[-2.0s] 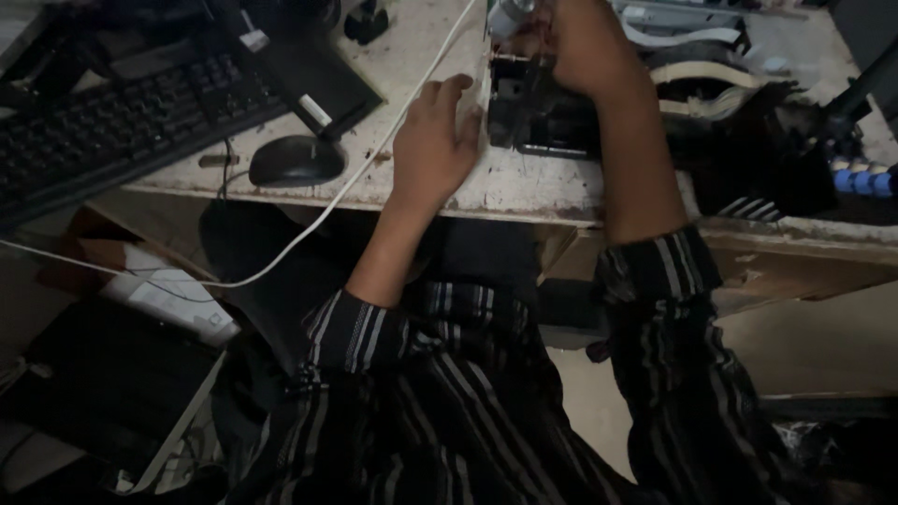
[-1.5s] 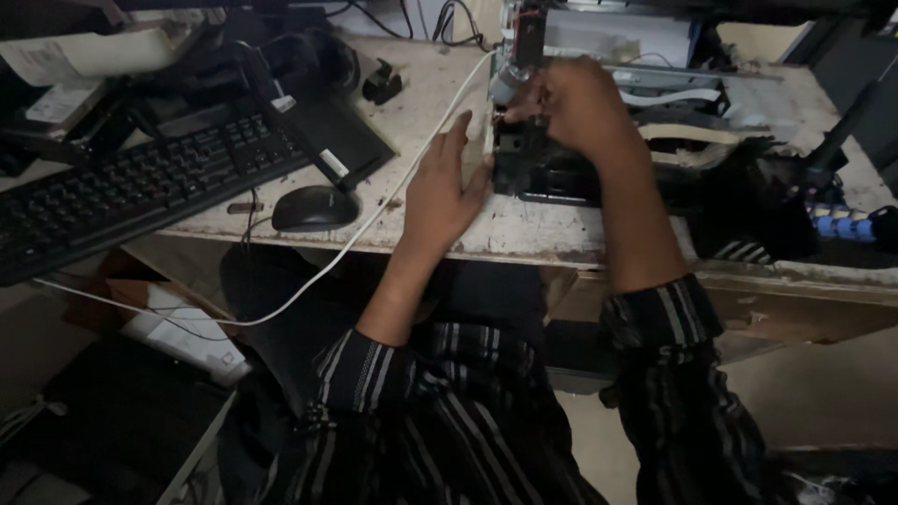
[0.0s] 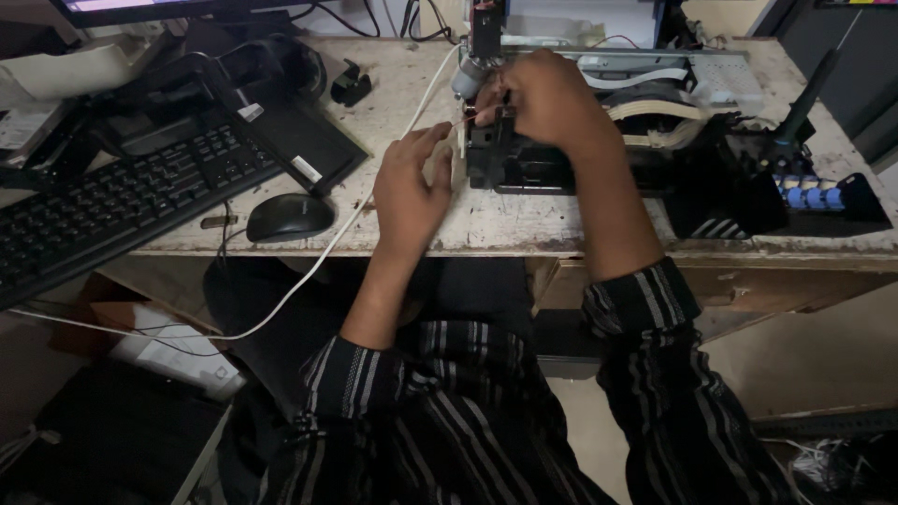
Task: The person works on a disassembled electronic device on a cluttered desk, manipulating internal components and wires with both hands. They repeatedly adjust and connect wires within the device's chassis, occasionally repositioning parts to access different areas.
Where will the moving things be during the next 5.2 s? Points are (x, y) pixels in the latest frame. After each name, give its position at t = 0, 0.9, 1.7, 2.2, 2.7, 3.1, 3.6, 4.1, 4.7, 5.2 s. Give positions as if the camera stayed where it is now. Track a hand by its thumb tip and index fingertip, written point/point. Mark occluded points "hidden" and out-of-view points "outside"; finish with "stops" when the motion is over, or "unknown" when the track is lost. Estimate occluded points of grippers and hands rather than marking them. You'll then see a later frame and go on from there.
left hand: (446, 156)/(446, 124) (449, 163)/(448, 137) (448, 163)/(449, 142) (448, 167)/(451, 144) (447, 166)/(452, 144) (444, 169)/(449, 146) (444, 165)/(443, 143) (447, 166)/(446, 141) (450, 168)/(449, 146) (454, 169)/(452, 146)
right hand: (493, 113)/(505, 96) (505, 126)/(501, 114) (488, 129)/(499, 120) (497, 128)/(503, 121) (494, 127)/(498, 120) (501, 126)/(510, 122) (486, 127)/(507, 120) (494, 128)/(488, 114) (500, 128)/(500, 121) (497, 128)/(498, 120)

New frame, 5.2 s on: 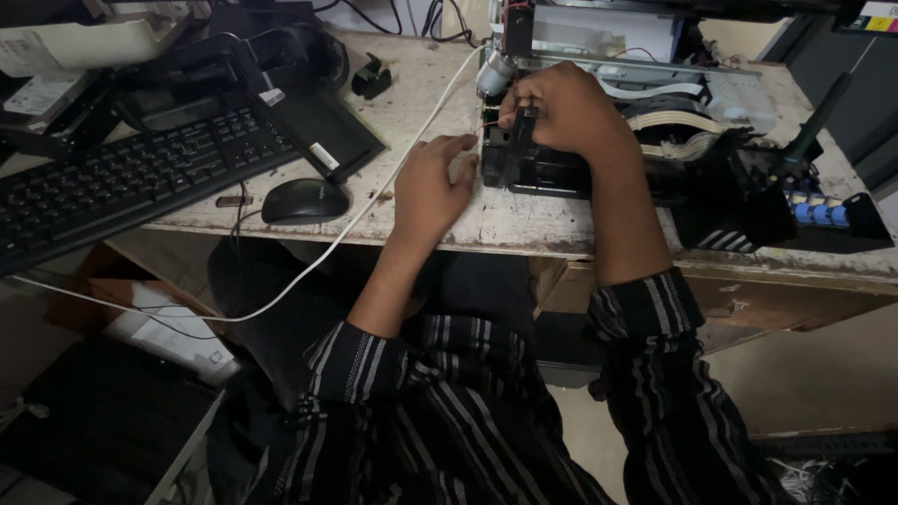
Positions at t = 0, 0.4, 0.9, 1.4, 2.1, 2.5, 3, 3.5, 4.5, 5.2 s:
right hand: (516, 125)/(518, 117) (524, 123)/(519, 116) (515, 123)/(525, 117) (501, 124)/(524, 119) (498, 125)/(524, 119) (501, 126)/(528, 120) (504, 123)/(531, 117) (498, 123)/(507, 111) (496, 121)/(521, 107) (510, 121)/(507, 111)

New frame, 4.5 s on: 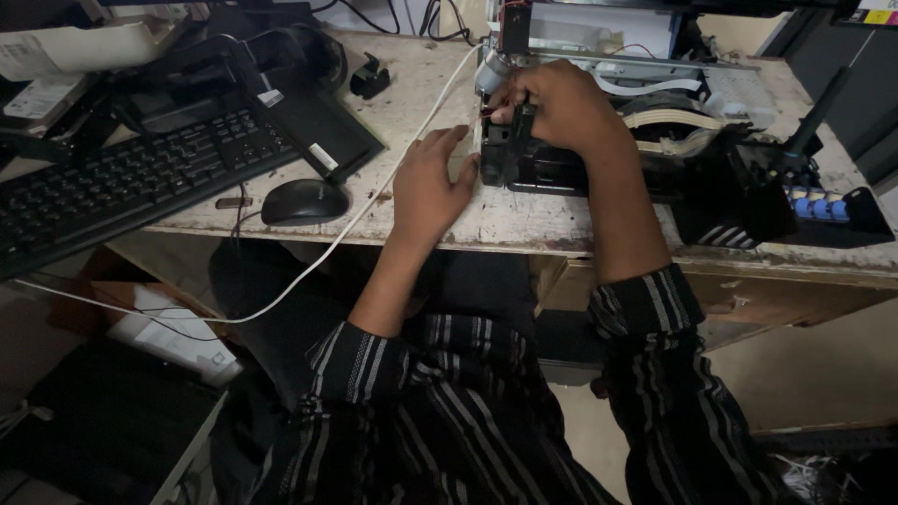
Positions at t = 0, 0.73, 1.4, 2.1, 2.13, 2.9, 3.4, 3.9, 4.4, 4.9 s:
right hand: (497, 122)/(522, 107) (511, 122)/(508, 112) (503, 126)/(508, 116) (501, 124)/(503, 114) stops

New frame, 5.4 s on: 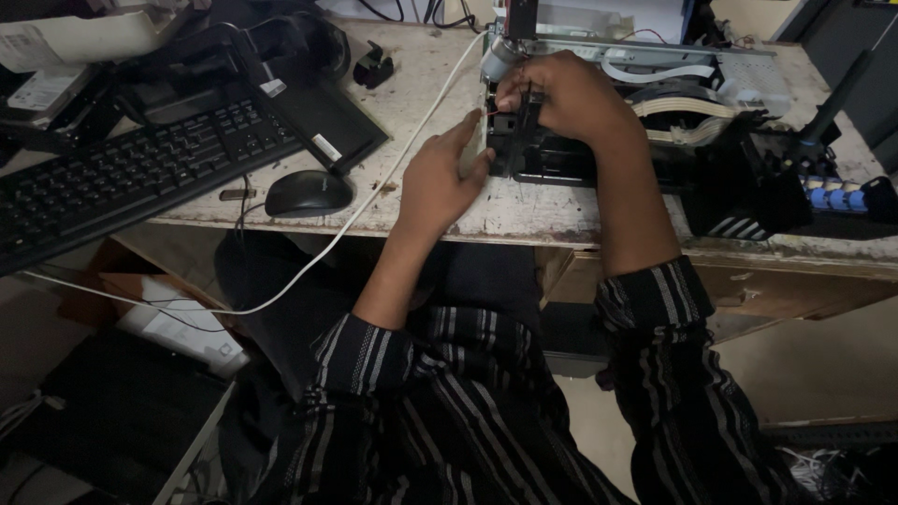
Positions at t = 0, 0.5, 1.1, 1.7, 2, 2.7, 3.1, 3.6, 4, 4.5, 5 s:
thin red and black wire: (497, 102) (497, 102) (497, 111) (497, 112) (499, 110) (496, 114) (496, 117) (496, 124) (496, 112) (511, 128) (512, 130)
left hand: (491, 157)/(477, 106) (490, 156)/(476, 109) (484, 162)/(476, 119) (487, 164)/(478, 118) (487, 162)/(475, 115) (480, 162)/(473, 118) (473, 155)/(469, 119) (463, 158)/(466, 133) (468, 153)/(453, 114) (471, 139)/(465, 128) (469, 149)/(468, 138)
right hand: (503, 109)/(505, 95) (502, 111)/(507, 97) (500, 122)/(510, 113) (501, 122)/(506, 110) (506, 121)/(508, 107) (508, 122)/(508, 109) (501, 120)/(506, 107) (502, 128)/(509, 115) (500, 122)/(512, 105) (550, 80)/(540, 64) (535, 130)/(546, 122)

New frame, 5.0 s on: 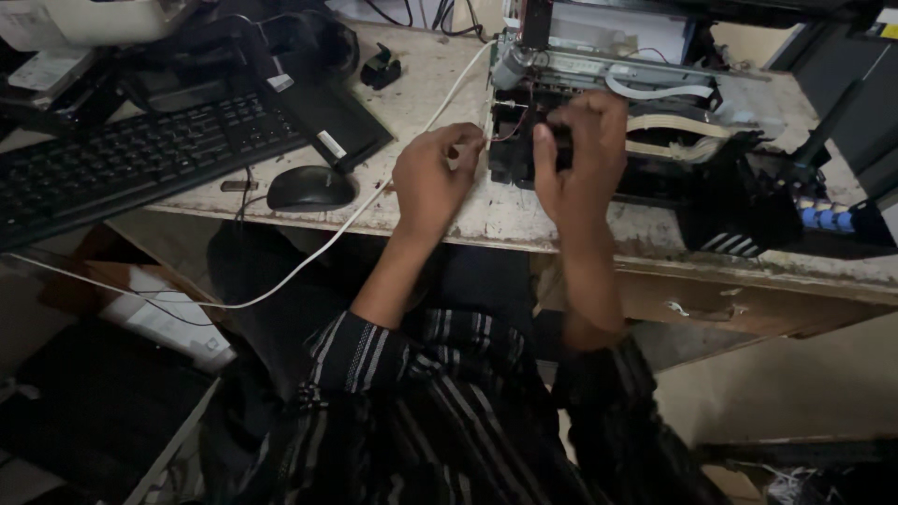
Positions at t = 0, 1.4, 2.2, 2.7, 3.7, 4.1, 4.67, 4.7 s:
right hand: (542, 125)/(553, 118) (502, 173)/(502, 160) (474, 200)/(484, 198) (477, 193)/(496, 146) (477, 215)/(502, 141) stops

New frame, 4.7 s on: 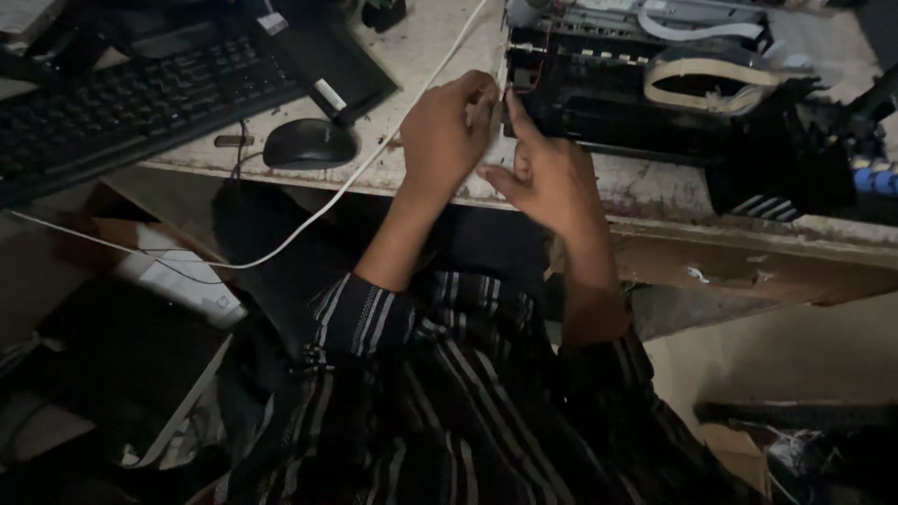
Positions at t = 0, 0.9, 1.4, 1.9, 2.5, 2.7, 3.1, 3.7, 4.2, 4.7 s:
right hand: (484, 176)/(514, 91) (483, 174)/(515, 92) (490, 164)/(497, 130) (487, 169)/(496, 159) (488, 165)/(499, 156) (486, 164)/(498, 119) (490, 170)/(515, 87) (485, 176)/(515, 88) (481, 177)/(518, 88) (480, 179)/(511, 92)

